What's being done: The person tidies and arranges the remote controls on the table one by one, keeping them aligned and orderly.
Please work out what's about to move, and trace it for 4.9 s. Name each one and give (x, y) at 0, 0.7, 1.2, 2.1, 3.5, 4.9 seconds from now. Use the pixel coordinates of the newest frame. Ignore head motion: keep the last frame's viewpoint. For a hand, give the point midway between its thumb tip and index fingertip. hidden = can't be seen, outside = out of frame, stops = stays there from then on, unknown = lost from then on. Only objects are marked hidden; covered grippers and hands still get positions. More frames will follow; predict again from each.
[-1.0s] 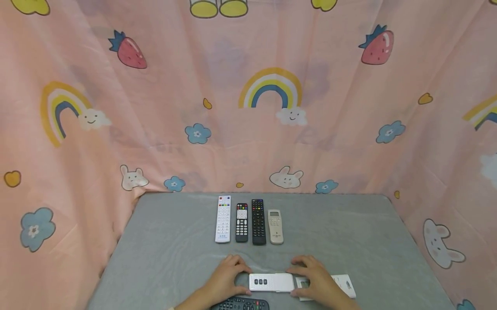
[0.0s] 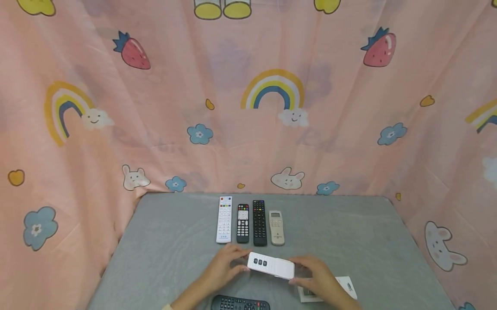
slim white remote with three dark buttons: (271, 265) (275, 257) (277, 252) (286, 245) (294, 227) (293, 229)
left hand: (258, 258) (262, 246) (268, 235) (284, 225) (293, 210) (293, 213)
right hand: (295, 270) (296, 264) (294, 261) (299, 256) (304, 237) (302, 238)

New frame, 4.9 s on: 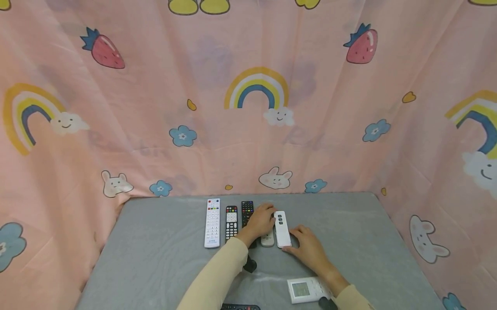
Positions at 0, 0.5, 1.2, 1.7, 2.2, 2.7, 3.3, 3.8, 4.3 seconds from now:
rounded black remote with colored buttons: (240, 307) (240, 307) (240, 307) (240, 307) (240, 307) outside outside (238, 293) (247, 283)
left hand: (282, 212) (283, 212) (265, 217) (234, 260) (221, 297) (219, 307) (219, 307) (222, 293) (230, 290)
right hand: (292, 238) (292, 238) (291, 242) (270, 278) (259, 303) (258, 306) (259, 306) (267, 284) (276, 268)

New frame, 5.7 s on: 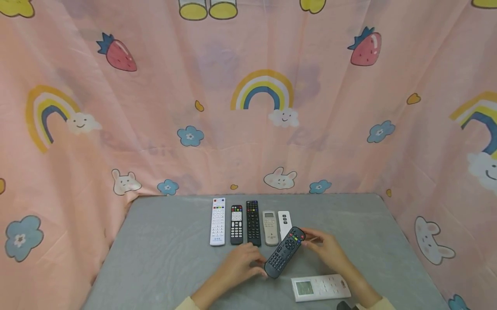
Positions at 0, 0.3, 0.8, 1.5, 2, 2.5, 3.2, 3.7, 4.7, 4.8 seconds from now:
rounded black remote with colored buttons: (284, 252) (289, 246) (300, 237) (306, 225) stops
left hand: (274, 268) (282, 263) (295, 256) (306, 242) (306, 238) (308, 237) (309, 238) (308, 238) (306, 246) (305, 251)
right hand: (307, 234) (310, 226) (317, 216) (317, 204) (314, 203) (312, 204) (309, 206) (308, 206) (313, 208) (314, 213)

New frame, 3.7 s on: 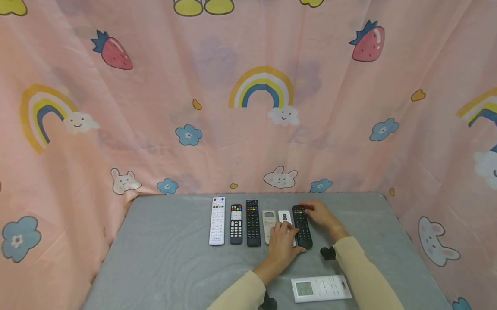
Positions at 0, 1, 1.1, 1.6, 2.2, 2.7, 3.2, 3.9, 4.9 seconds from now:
large white air-conditioner remote with display: (321, 288) (321, 288) (321, 288) (321, 288) (321, 288) (320, 288) (320, 287) (319, 261) (316, 244)
left hand: (309, 238) (306, 246) (305, 252) (306, 284) (302, 288) (302, 289) (302, 286) (298, 252) (297, 226)
right hand: (309, 206) (314, 208) (315, 212) (325, 239) (341, 278) (345, 283) (345, 282) (345, 267) (340, 255)

